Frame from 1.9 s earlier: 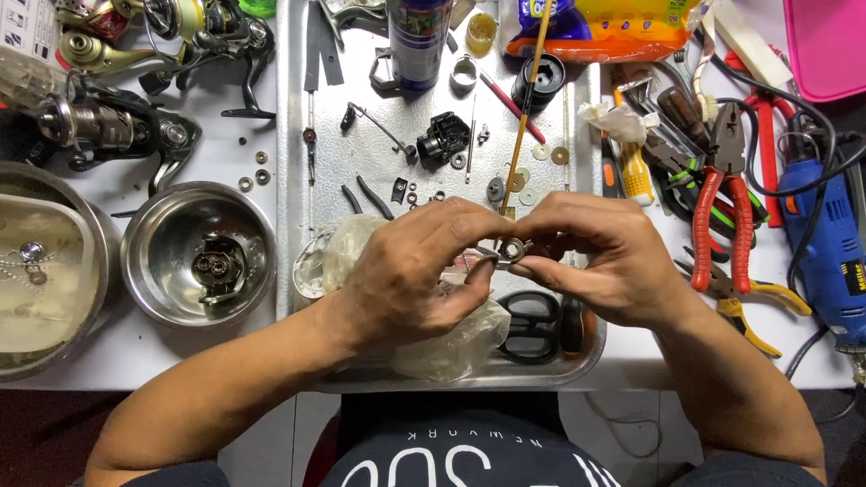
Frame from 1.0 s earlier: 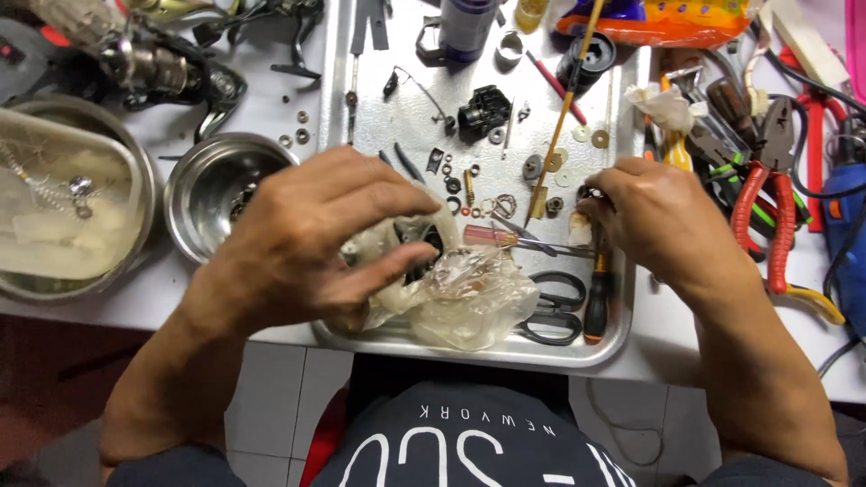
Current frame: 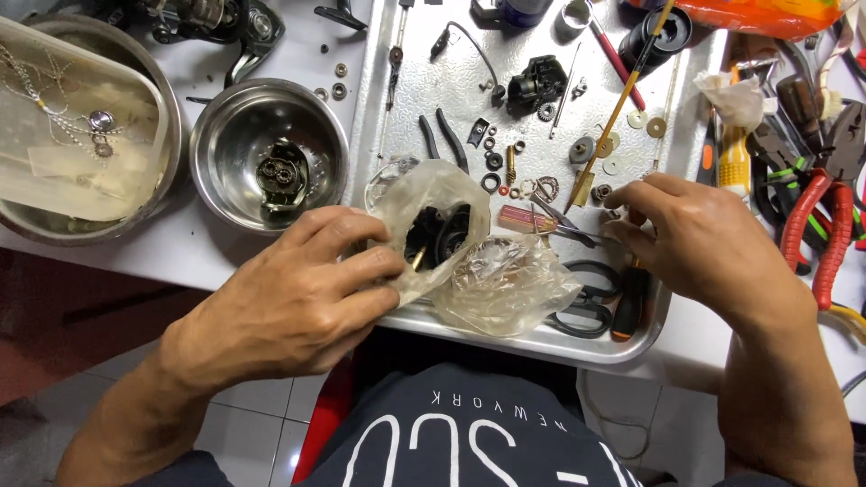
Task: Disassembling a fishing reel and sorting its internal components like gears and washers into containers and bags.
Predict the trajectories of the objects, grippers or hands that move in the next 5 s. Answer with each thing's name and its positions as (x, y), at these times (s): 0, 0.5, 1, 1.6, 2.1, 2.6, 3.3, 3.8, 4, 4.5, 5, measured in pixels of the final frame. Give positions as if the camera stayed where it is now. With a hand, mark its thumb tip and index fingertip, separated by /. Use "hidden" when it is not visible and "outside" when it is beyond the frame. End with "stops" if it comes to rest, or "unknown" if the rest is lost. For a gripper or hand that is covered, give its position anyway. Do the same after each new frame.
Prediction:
clear plastic bag of dark reel parts: (426, 233) (432, 242) (428, 252) (408, 257) (396, 248) (389, 233) (390, 225) (391, 224) (391, 222) (396, 203) (401, 194)
left hand: (389, 307)/(387, 294) (412, 341)/(426, 317) (395, 297)/(393, 302) (373, 316)/(352, 298) (362, 304)/(333, 284) (356, 311)/(340, 278) (358, 289)/(344, 260) (363, 284)/(342, 260) (362, 283)/(347, 251) (360, 276)/(347, 254) (365, 287)/(360, 252)
right hand: (613, 232)/(619, 208) (470, 321)/(434, 280) (459, 321)/(435, 282) (452, 331)/(422, 305) (435, 319)/(447, 287) (394, 259)/(393, 252) (397, 259)/(378, 227) (397, 260)/(382, 225) (395, 251)/(384, 223) (405, 222)/(407, 247) (397, 230)/(398, 238)

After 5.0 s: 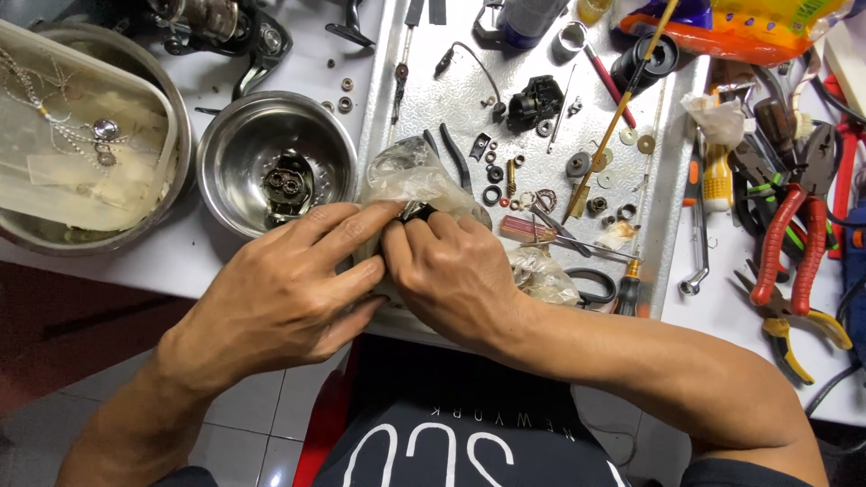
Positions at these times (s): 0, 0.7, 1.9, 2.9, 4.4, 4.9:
clear plastic bag of dark reel parts: (413, 206) (432, 230) stops
greenish metal bushing: (626, 212) (626, 212) (635, 211) (661, 220) (638, 226) (631, 233)
left hand: (378, 296)/(375, 261) (519, 233)/(510, 196) (530, 158)/(519, 142) (608, 240)/(595, 209) (634, 232)/(650, 203) (627, 245)/(614, 244)
right hand: (409, 240)/(409, 248) (653, 213)/(660, 208) (634, 230)/(655, 196) (658, 225)/(672, 206) (647, 244)/(662, 220) (656, 239)/(663, 225)

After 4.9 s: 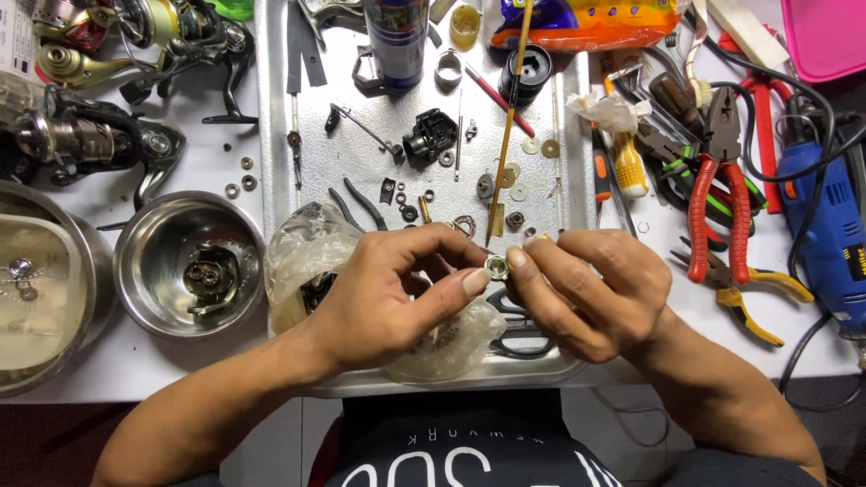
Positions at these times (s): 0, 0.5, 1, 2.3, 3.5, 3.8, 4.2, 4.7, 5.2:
greenish metal bushing: (497, 266) (461, 223) (370, 159) (372, 150) (349, 138) (346, 146) (433, 132) (444, 125) (442, 120)
white plastic ring: (446, 227) (446, 227) (446, 227) (446, 227) hidden hidden (472, 156) (456, 133) (456, 141)
left hand: (484, 284)/(485, 280) (454, 240)/(453, 230) (363, 175)/(341, 171) (371, 172)/(348, 152) (339, 147)/(327, 143) (334, 155)/(323, 148) (429, 158)/(418, 120) (432, 143)/(427, 117) (437, 143)/(430, 116)
right hand: (512, 272)/(514, 257) (556, 162)/(581, 163) (539, 180)/(552, 159) (508, 222)/(532, 194) (443, 216)/(450, 214) (442, 225)/(451, 218) (478, 153)/(484, 139) (466, 130)/(477, 125) (461, 126)/(472, 104)

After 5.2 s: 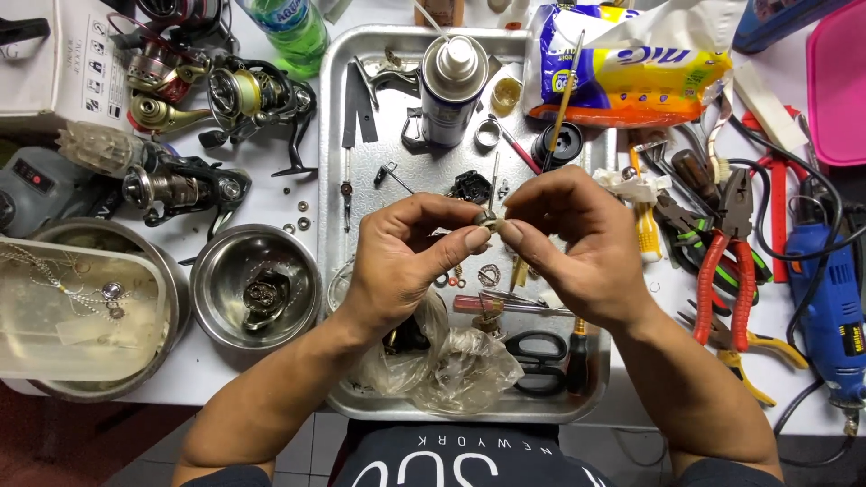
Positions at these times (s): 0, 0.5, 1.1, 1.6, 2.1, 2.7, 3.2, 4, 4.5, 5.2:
left hand: (482, 239)/(477, 213) (482, 242)/(484, 224) (473, 232)/(478, 215) (481, 237)/(487, 222) (484, 240)/(488, 231) (484, 243)/(485, 225) (480, 237)/(482, 220) (479, 235)/(483, 217) (480, 235)/(483, 219) (487, 242)/(489, 231)
right hand: (503, 229)/(513, 207) (511, 238)/(501, 219) (494, 241)/(506, 227) (501, 239)/(510, 228) (501, 240)/(512, 233) (505, 238)/(511, 225) (500, 234)/(503, 228) (502, 229)/(505, 229) (494, 237)/(503, 230) (501, 235)/(506, 237)

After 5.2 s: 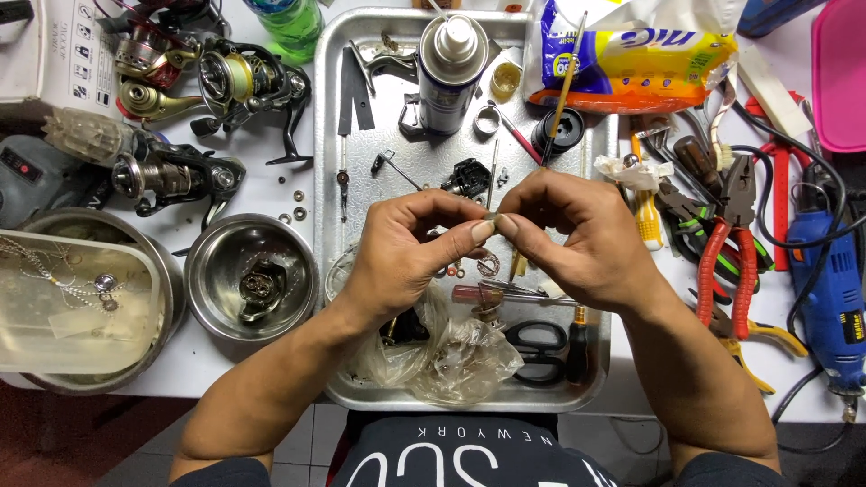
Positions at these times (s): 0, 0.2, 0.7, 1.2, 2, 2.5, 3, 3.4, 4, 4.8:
greenish metal bushing: (490, 218) (490, 216) (489, 228) (492, 233) (496, 251) (489, 249) (490, 257) (490, 258) (490, 268) (486, 259)
white plastic ring: (492, 221) (491, 218) (489, 228) (492, 233) (495, 251) (489, 246) (490, 254) (490, 258) (490, 268) (486, 259)
left hand: (486, 229)/(488, 218) (489, 229)/(490, 215) (492, 242)/(490, 229) (484, 241)/(487, 240) (475, 254)/(495, 247) (475, 252)/(492, 254) (477, 265)/(488, 256) (478, 273)/(489, 252) (485, 288)/(484, 257) (477, 276)/(482, 252)
right hand: (500, 222)/(505, 224) (499, 218)/(504, 223) (501, 223)/(499, 226) (515, 238)/(507, 210) (504, 266)/(499, 237) (498, 261)/(495, 239) (505, 265)/(494, 245) (509, 263)/(501, 247) (510, 267)/(507, 258) (499, 267)/(500, 255)

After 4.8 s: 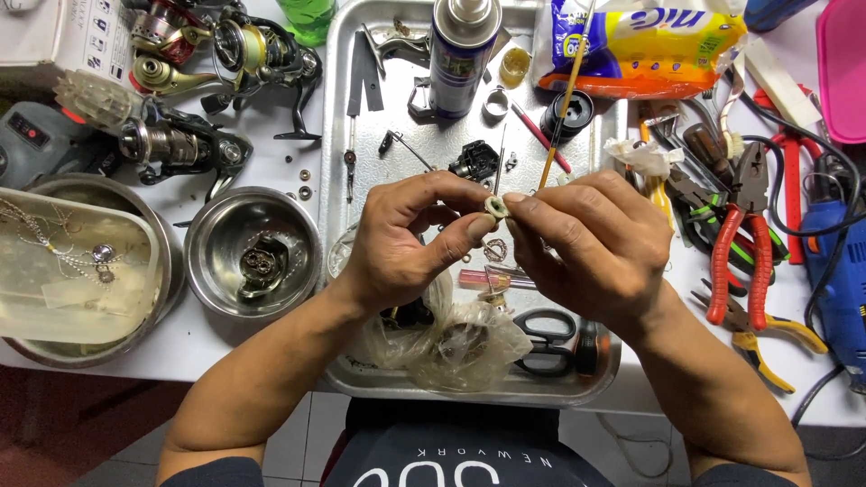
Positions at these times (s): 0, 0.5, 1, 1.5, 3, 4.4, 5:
right hand: (511, 214)/(512, 198) (501, 210)/(504, 194) (496, 218)/(492, 197) (512, 222)/(500, 205) (505, 218)/(511, 215) (517, 210)/(509, 208) (583, 229)/(585, 228)

